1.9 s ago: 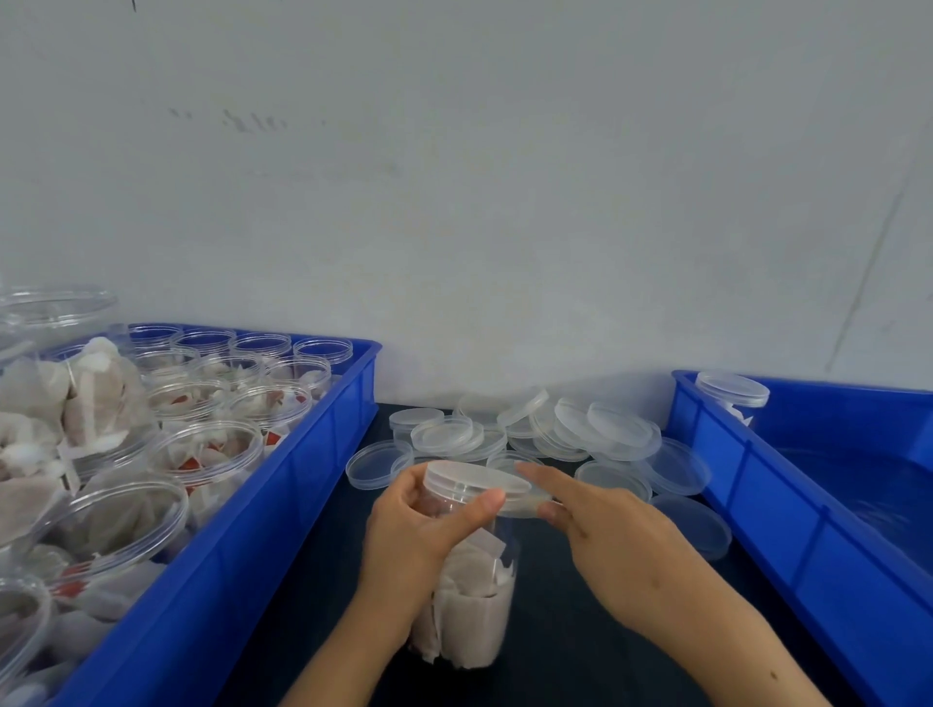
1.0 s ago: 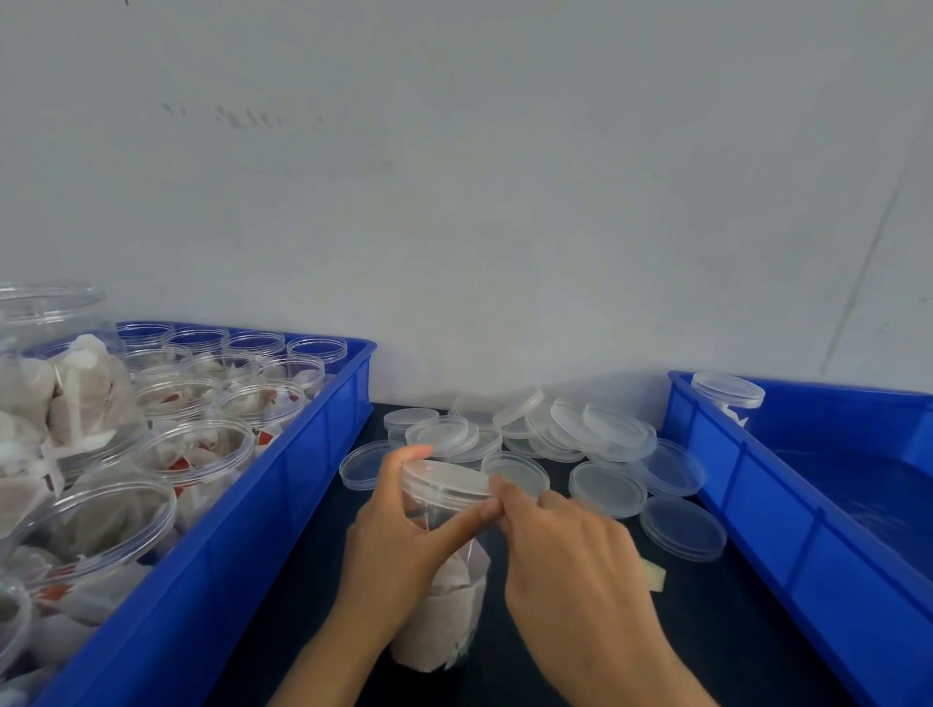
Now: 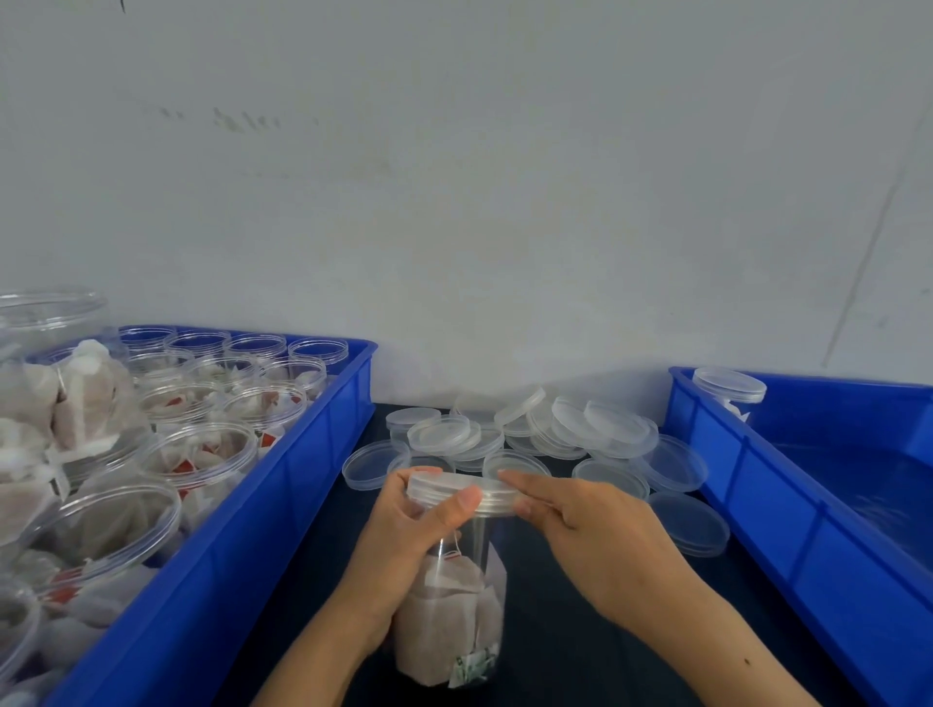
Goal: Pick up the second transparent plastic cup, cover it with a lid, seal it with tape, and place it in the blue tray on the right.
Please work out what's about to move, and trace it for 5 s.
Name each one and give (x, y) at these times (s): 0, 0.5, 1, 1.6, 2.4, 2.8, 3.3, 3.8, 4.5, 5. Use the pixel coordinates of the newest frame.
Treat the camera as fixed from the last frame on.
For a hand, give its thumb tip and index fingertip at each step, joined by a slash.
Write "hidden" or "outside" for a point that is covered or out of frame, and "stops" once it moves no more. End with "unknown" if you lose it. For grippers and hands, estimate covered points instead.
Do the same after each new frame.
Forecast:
clear lidded plastic cup of sachets: (453, 580) (450, 559) (432, 564) (432, 564) (426, 552) (430, 557) (440, 562) (436, 559) (439, 563) (446, 554)
left hand: (478, 504)/(452, 465) (444, 475)/(410, 428) (489, 491)/(450, 482) (469, 499)/(447, 466) (478, 493)/(428, 461) (469, 498)/(441, 466) (473, 484)/(443, 475) (495, 511)/(438, 459) (481, 514)/(428, 457) (517, 519)/(437, 447)

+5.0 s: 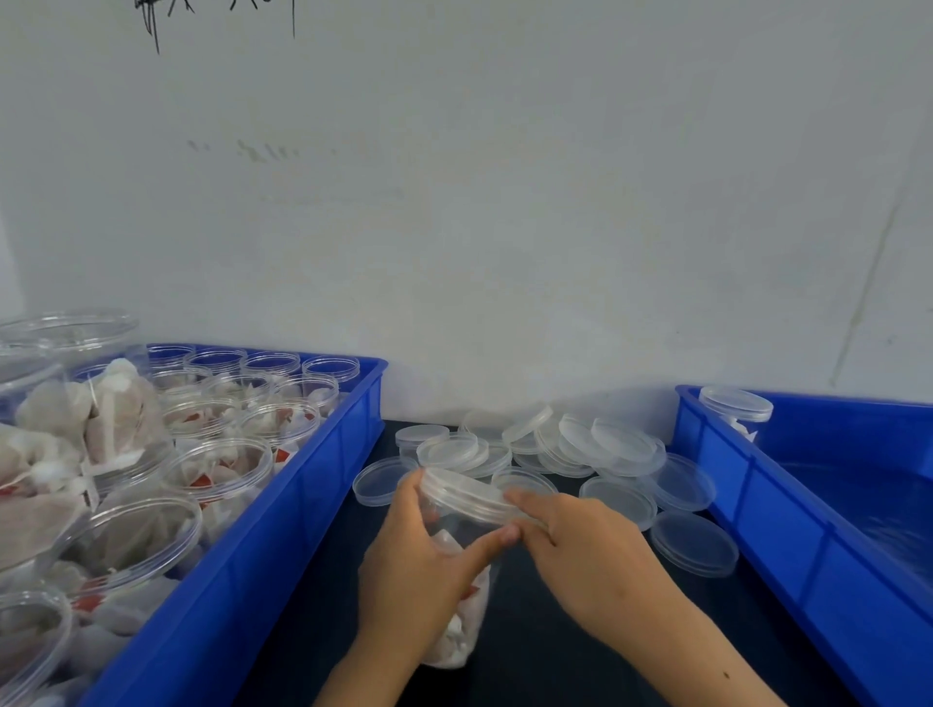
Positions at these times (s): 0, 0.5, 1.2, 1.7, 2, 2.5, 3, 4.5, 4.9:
left hand: (524, 534)/(447, 463) (504, 525)/(448, 476) (491, 498)/(454, 477) (467, 509)/(447, 478) (474, 505)/(463, 485) (473, 496)/(470, 480) (481, 518)/(442, 468) (532, 542)/(431, 444) (511, 530)/(441, 461)
right hand: (516, 506)/(495, 467) (514, 512)/(519, 449) (513, 500)/(496, 461) (498, 513)/(493, 513) (510, 503)/(498, 489) (515, 502)/(496, 485) (498, 517)/(503, 510) (518, 515)/(490, 478) (513, 521)/(532, 569)

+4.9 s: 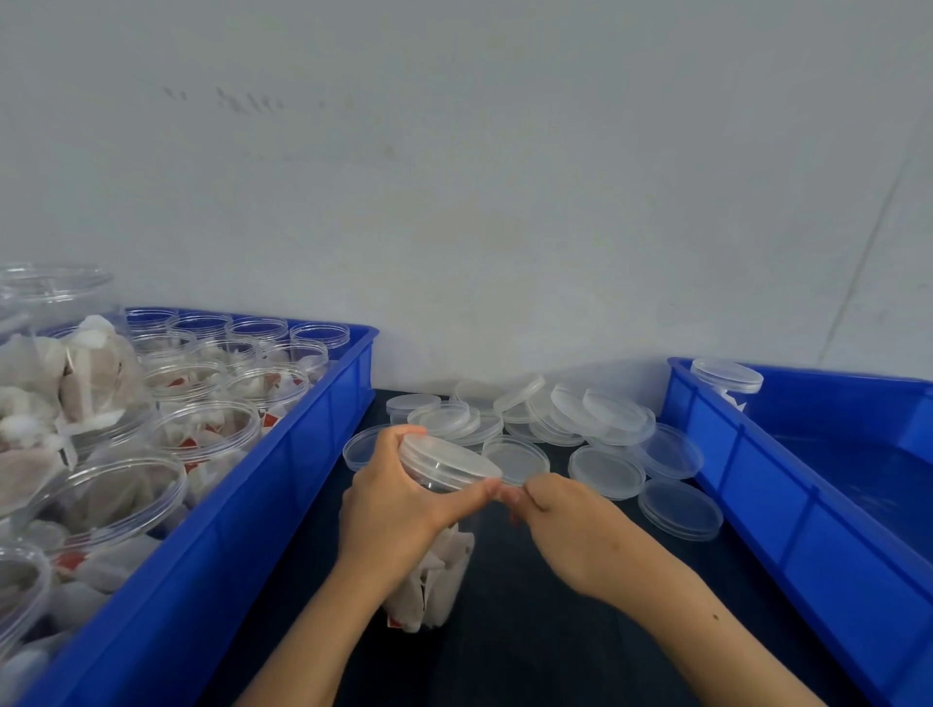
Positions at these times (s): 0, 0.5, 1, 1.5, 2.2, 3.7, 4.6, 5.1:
clear lidded plastic cup of sachets: (437, 535) (432, 533) (435, 530) (434, 518) (449, 536) (437, 516) (468, 541) (452, 537)
roll of yellowish clear tape: hidden (517, 481) (519, 480) (540, 544) (576, 523) hidden (547, 495) (549, 533)
left hand: (503, 491)/(433, 425) (491, 480)/(420, 430) (496, 482)/(415, 428) (509, 509)/(441, 422) (528, 532)/(464, 437) (518, 524)/(438, 436) (535, 519)/(453, 432) (499, 499)/(435, 438)
right hand: (504, 484)/(523, 531) (493, 468)/(518, 508) (505, 467)/(520, 504) (498, 513)/(515, 529) (534, 515)/(525, 516) (514, 503)/(511, 527) (528, 481)/(527, 507) (504, 524)/(505, 528)

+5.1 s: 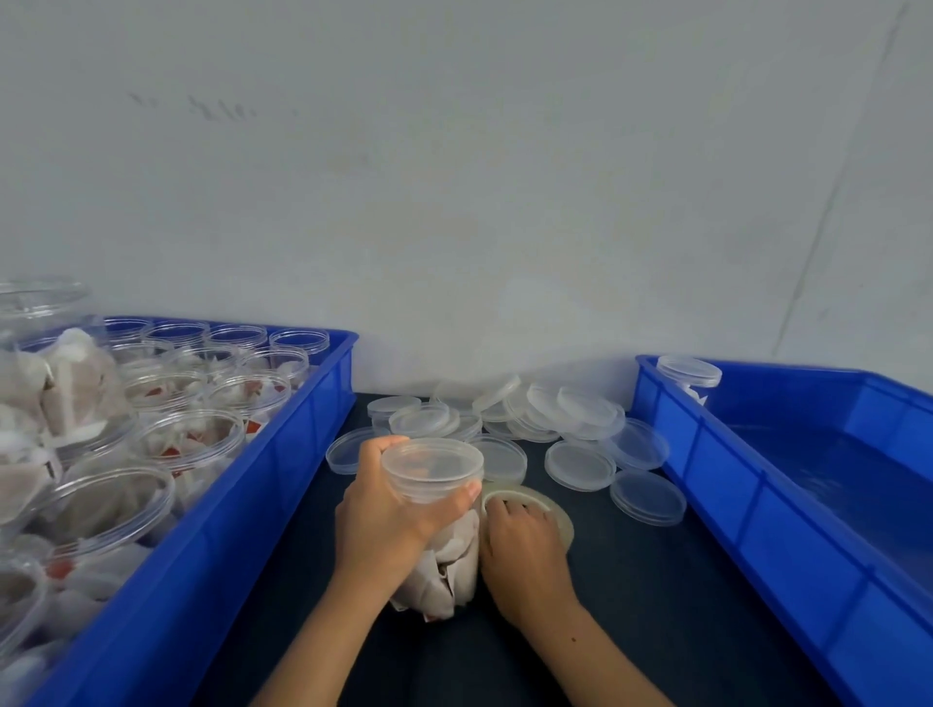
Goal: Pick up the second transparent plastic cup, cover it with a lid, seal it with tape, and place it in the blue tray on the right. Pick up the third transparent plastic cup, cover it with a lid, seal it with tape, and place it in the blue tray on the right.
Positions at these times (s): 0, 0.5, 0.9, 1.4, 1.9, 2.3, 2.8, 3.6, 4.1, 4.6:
clear lidded plastic cup of sachets: (434, 529) (485, 510) (639, 381) (761, 360) (739, 420) (725, 424) (723, 410) stops
clear plastic cup of sachets: (13, 445) (13, 445) (13, 445) (13, 445) (13, 445) (13, 445) (13, 445) (13, 445) (43, 399) (45, 373)
left hand: (478, 493)/(417, 438) (514, 470)/(471, 422) (677, 313)/(608, 309) (789, 352)/(733, 316) (761, 407)/(712, 382) (740, 418)/(679, 377) (599, 403)/(588, 391) (30, 230)/(17, 177) outside (8, 345)/outside
right hand: (484, 518)/(486, 522) (505, 450)/(490, 406) (653, 307)/(636, 271) (800, 300)/(778, 282) (757, 385)/(750, 391) (739, 389)/(739, 399) (640, 380)/(630, 358) (156, 360)/(135, 330) outside/(1, 332) outside

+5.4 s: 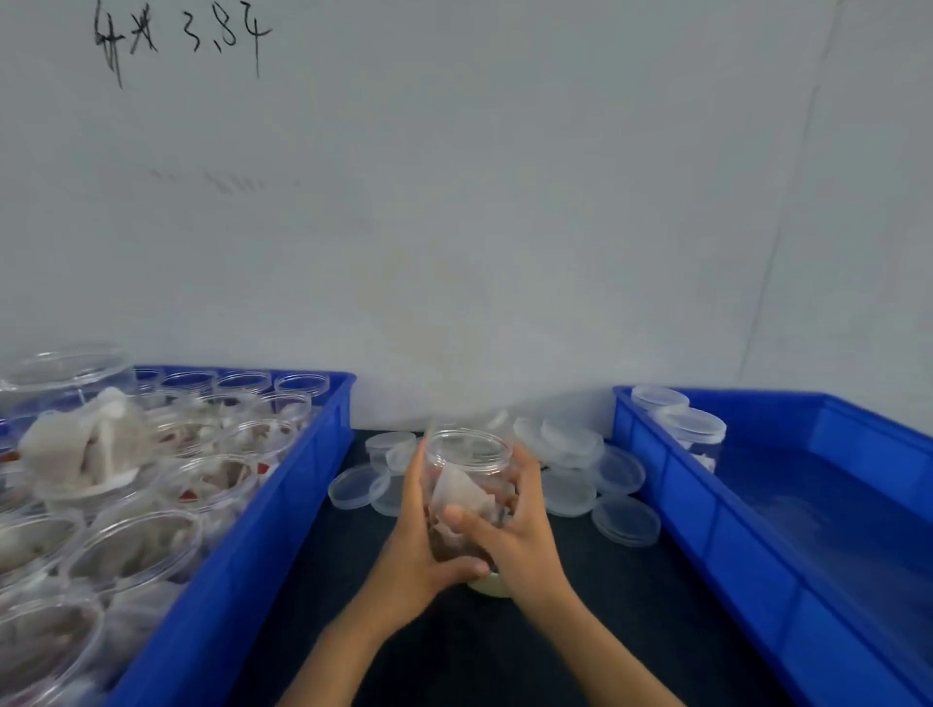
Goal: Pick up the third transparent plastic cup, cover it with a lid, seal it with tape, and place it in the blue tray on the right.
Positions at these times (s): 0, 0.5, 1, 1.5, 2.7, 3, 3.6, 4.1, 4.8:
clear plastic cup of sachets: (469, 499) (427, 511) (419, 509) (422, 511) (436, 522) (428, 522) (406, 543) (415, 522) (409, 519)
round translucent plastic lid: (485, 487) (485, 487) (481, 486) (487, 471) (482, 482) (482, 489) (459, 530) (474, 506) (467, 496)
left hand: (507, 560)/(432, 432) (469, 563)/(400, 482) (454, 568)/(384, 475) (454, 562)/(393, 499) (421, 541)/(369, 478) (407, 505)/(365, 468) (377, 495)/(410, 533) (384, 496)/(381, 465) (391, 496)/(391, 482)
right hand: (447, 517)/(495, 442) (442, 511)/(453, 471) (455, 495)/(499, 454) (459, 487)/(500, 437) (485, 458)/(462, 449) (482, 465)/(466, 450) (447, 534)/(435, 476) (465, 464)/(439, 453) (459, 450)/(447, 452)

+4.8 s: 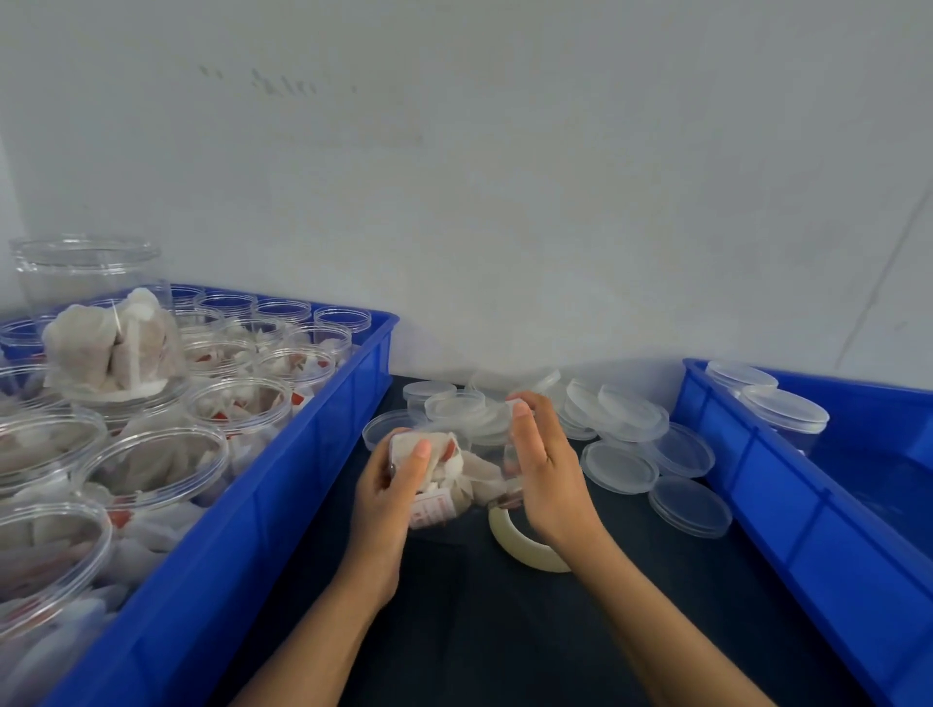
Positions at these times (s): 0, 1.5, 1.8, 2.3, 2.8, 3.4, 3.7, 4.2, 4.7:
roll of yellowish clear tape: (539, 529) (577, 525) (557, 517) (544, 513) (565, 515) (578, 515) (570, 514) stops
clear plastic cup of sachets: (456, 471) (465, 485) (477, 482) stops
round translucent plastic lid: (522, 455) (458, 426) stops
left hand: (435, 443)/(433, 429) (496, 505)/(423, 431) (522, 507)/(534, 472) (542, 521)/(540, 474) (568, 579)/(585, 560) (554, 564)/(584, 541) (557, 571)/(577, 547) (547, 561)/(566, 552) (551, 576)/(564, 556)
right hand: (518, 400)/(500, 403) (549, 507)/(581, 555) (565, 519)/(548, 544) (545, 521)/(533, 542) (573, 499)/(543, 467) (614, 472)/(575, 492) (602, 495)/(557, 484) (612, 506)/(591, 507) (609, 505)/(590, 508)

